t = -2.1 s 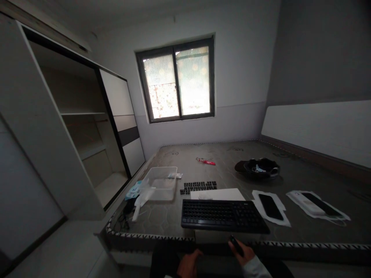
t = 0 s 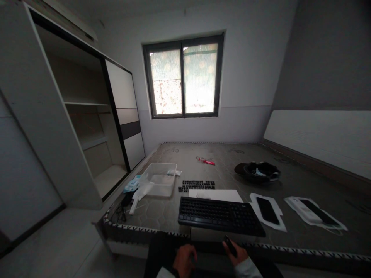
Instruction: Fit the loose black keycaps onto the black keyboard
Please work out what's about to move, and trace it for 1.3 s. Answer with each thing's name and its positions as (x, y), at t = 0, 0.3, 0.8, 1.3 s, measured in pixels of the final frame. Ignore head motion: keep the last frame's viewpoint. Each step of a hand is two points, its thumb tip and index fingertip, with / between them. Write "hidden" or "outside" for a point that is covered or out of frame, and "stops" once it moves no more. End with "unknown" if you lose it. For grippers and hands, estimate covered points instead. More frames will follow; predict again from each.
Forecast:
small black handheld tool: (231, 246) (230, 246) (231, 244) (243, 237)
right hand: (223, 243)/(222, 241) (223, 244)/(221, 241) (224, 240)/(223, 239) (236, 229)/(236, 239)

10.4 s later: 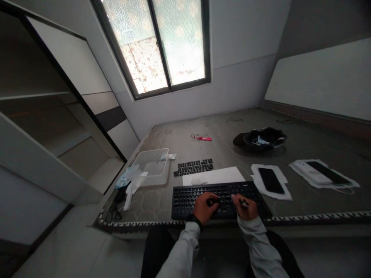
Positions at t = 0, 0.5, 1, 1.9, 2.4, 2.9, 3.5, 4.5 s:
small black handheld tool: (244, 204) (232, 206) (230, 205) (228, 204) (230, 206) (232, 205) (232, 206) (230, 209)
right hand: (230, 199)/(233, 207) (224, 202)/(223, 200) (222, 201)/(222, 199) (223, 201)/(219, 198) (225, 200)/(221, 201) (227, 200)/(224, 200) (225, 201)/(223, 198) (227, 206)/(223, 202)

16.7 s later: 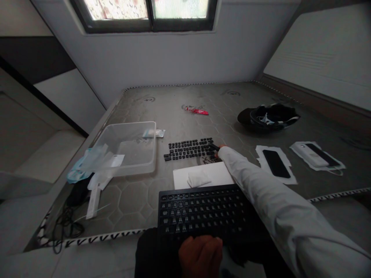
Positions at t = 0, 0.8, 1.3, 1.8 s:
small black handheld tool: (215, 148) (237, 145) (289, 250) (263, 242)
left hand: (216, 241)/(219, 245) (216, 244)/(221, 245) (233, 252)/(234, 239) (237, 256)/(237, 242)
right hand: (214, 156)/(215, 152) (226, 146)/(229, 151) (296, 229)/(285, 242) (273, 233)/(263, 239)

